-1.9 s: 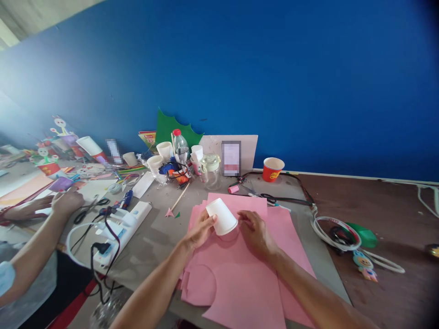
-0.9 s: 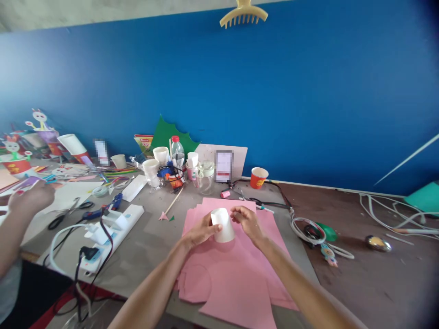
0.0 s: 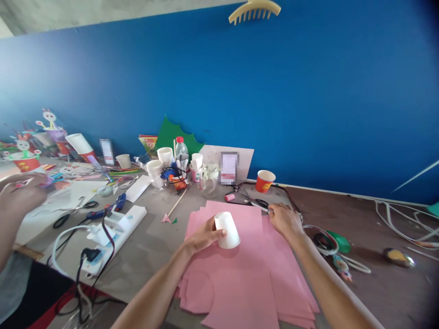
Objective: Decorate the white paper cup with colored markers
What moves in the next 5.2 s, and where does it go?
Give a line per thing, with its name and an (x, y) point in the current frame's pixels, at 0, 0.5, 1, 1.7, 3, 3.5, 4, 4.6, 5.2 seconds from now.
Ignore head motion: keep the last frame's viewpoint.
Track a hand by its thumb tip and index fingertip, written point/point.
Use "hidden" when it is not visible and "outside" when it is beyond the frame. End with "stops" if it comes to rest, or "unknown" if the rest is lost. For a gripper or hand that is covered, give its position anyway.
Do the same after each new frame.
white paper cup: (227, 229) (233, 236) stops
white marker with teal band: (265, 209) (275, 202) (238, 206) (227, 218) (229, 217) (230, 217) (222, 205) (224, 206) (228, 212)
left hand: (228, 232)/(230, 219) (232, 243)/(232, 222) (227, 240)/(230, 216) (219, 216)/(218, 217) (213, 211)/(213, 216) (215, 213)/(216, 217) (201, 201)/(199, 212) (206, 205)/(204, 213) (212, 209)/(213, 215)
right hand: (271, 212)/(266, 210) (288, 205)/(284, 204) (252, 214)/(246, 218) (245, 219)/(241, 221) (241, 224)/(238, 227) (245, 217)/(251, 235) (264, 211)/(262, 215) (250, 217)/(245, 216) (243, 222)/(238, 219)

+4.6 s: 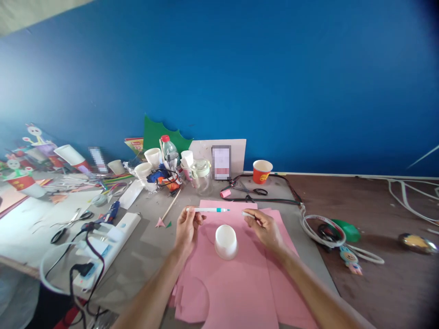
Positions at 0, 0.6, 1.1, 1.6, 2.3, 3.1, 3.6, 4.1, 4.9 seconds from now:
white marker with teal band: (210, 209) (216, 215) (219, 219) (220, 219) (293, 187) stops
white marker with green band: hidden hidden hidden hidden hidden hidden hidden (267, 166) (215, 210)
left hand: (195, 208)/(196, 215) (202, 210)/(205, 216) unknown
right hand: (244, 215)/(240, 213) (238, 220)/(233, 217) (237, 224)/(232, 225) (237, 222)/(233, 226) (266, 206)/(271, 194) (278, 178)/(275, 176) unknown

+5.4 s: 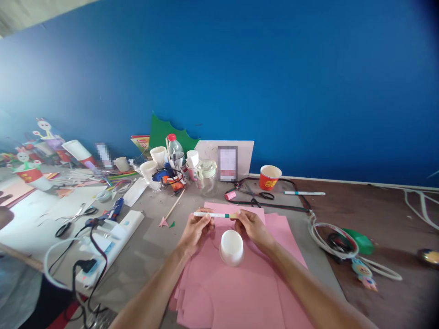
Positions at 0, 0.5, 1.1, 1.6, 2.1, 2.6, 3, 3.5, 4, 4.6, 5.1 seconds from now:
white paper cup: (231, 247) (231, 247) (231, 247) (231, 247) (231, 247) (219, 227) (220, 228) (223, 231) stops
white marker with green band: (214, 215) (205, 212) (203, 209) (215, 216) (266, 220) (275, 216) (260, 233) (263, 231) (247, 246) stops
left hand: (211, 214)/(212, 213) (199, 207)/(198, 213) (198, 207)/(200, 207) (213, 223)/(216, 213) (231, 265)/(225, 211) (212, 221)/(218, 211) (215, 220)/(221, 217) (219, 227)/(226, 219) (219, 228)/(227, 220) (222, 235)/(226, 219) (223, 236)/(226, 219)
right hand: (235, 210)/(234, 222) (236, 214)/(235, 218) (237, 216)/(234, 219) (240, 219)/(229, 206) (251, 207)/(254, 205) (263, 203)/(252, 196) (247, 218)/(240, 202) (245, 218)/(244, 217) (232, 233)/(229, 227) stops

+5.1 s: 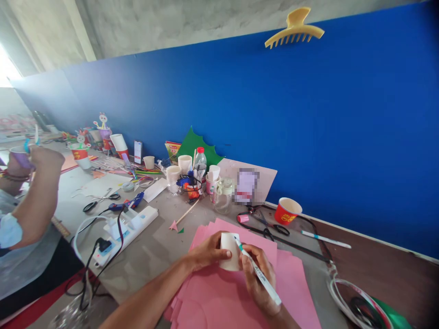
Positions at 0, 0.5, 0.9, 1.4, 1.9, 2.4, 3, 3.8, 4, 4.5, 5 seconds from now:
white paper cup: (230, 251) (231, 251) (230, 252) (231, 252) (231, 253) (223, 235) (229, 248) stops
white marker with green band: (260, 274) (261, 274) (261, 273) (262, 274) (264, 275) (269, 258) (267, 268) (262, 270) (264, 271) (263, 270) (262, 268)
left hand: (233, 256)/(237, 240) (233, 257)/(237, 239) (234, 258)/(236, 238) (234, 257)/(237, 239) (234, 258)/(237, 239) (220, 237)/(228, 230) (231, 254)/(235, 235) (232, 257)/(237, 236) (232, 257)/(238, 236) (232, 257)/(237, 236) (230, 253)/(234, 233)
right hand: (245, 254)/(242, 248) (245, 254)/(242, 249) (245, 253)/(242, 248) (245, 255)/(241, 251) (247, 253)/(244, 249) (256, 245)/(256, 234) (252, 253)/(246, 245) (246, 253)/(245, 256) (248, 254)/(246, 257) (247, 254)/(245, 257) (248, 251)/(247, 245)

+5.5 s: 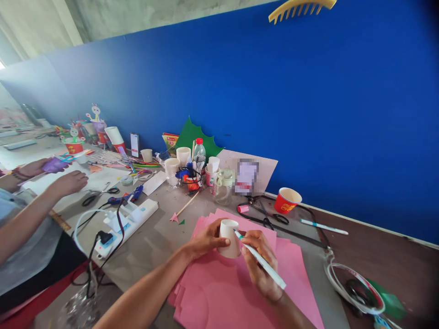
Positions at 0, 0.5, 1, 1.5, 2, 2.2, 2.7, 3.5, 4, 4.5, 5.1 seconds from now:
white paper cup: (229, 238) (229, 238) (229, 238) (229, 238) (222, 223) (217, 219) (205, 209) (197, 204) (201, 205) (203, 207) (224, 233)
white marker with green band: (261, 260) (260, 258) (262, 259) (262, 258) (256, 237) (252, 234) (260, 230) (244, 238) (234, 252) (237, 249) (260, 231)
pink paper sheet: (236, 286) (236, 286) (236, 286) (236, 286) (236, 286) (236, 286) (236, 282) (237, 297) (228, 304) (226, 301) (227, 292)
left hand: (231, 244)/(235, 224) (231, 244)/(235, 224) (231, 244)/(235, 224) (231, 243)/(235, 224) (217, 222)/(223, 217) (213, 216)/(217, 212) (205, 205)/(204, 199) (195, 196)/(195, 193) (199, 202)/(199, 196) (201, 204)/(198, 197) (227, 237)/(230, 220)
right hand: (245, 246)/(241, 244) (245, 245)/(239, 243) (246, 245)/(241, 245) (247, 243)/(243, 240) (249, 233)/(246, 222) (248, 235)/(247, 219) (255, 235)/(251, 220) (243, 246)/(235, 227) (238, 256)/(225, 241) (238, 254)/(228, 234) (255, 232)/(251, 220)

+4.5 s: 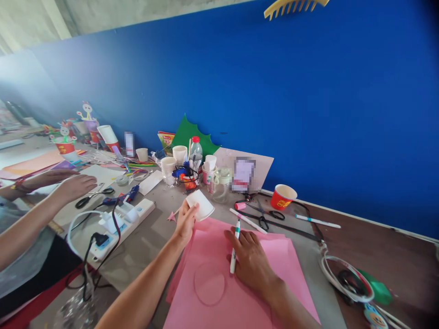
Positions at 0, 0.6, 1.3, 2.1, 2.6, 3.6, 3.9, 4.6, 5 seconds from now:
white paper cup: (200, 206) (222, 230) (224, 227) stops
white marker with green band: (235, 246) (257, 228) (248, 240) (255, 247) (268, 248) (252, 255) (246, 257) (239, 270) (239, 279)
pale yellow marker cap: (244, 243) (244, 243) (239, 241) (216, 234) (206, 218) (211, 222) (212, 224) (216, 224) (218, 226)
pink paper sheet: (225, 298) (224, 289) stops
left hand: (199, 203)/(196, 196) (225, 235)/(227, 218) (223, 236)/(221, 209) (223, 234)/(226, 240) (209, 219)/(211, 225) (211, 216)/(211, 216) (211, 218)/(214, 219) (220, 241)/(226, 224) (229, 271)/(228, 233)
right hand: (235, 251)/(226, 232) (252, 229)/(248, 217) (245, 245)/(238, 235) (240, 244)/(239, 230) (273, 242)/(247, 229) (246, 251)/(234, 240) (240, 255)/(228, 244) (232, 261)/(221, 248) (230, 266)/(221, 262)

